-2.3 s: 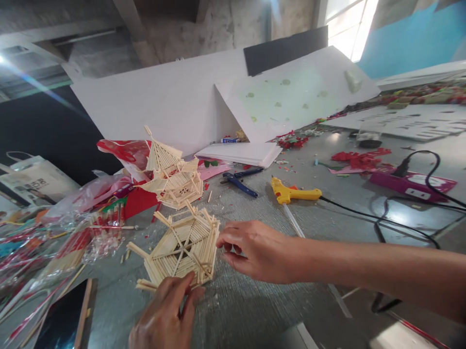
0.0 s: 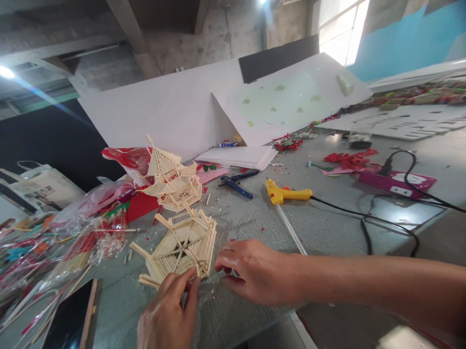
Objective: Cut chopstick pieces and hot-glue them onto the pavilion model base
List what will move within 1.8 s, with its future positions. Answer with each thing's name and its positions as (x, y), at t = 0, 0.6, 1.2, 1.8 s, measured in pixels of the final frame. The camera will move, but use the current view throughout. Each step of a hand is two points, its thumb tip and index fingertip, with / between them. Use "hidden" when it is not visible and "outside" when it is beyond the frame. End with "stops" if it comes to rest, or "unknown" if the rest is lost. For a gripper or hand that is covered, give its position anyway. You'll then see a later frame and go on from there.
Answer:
right hand: (228, 280)/(220, 277) (214, 291)/(203, 283) (215, 292)/(200, 282) (212, 293)/(198, 283)

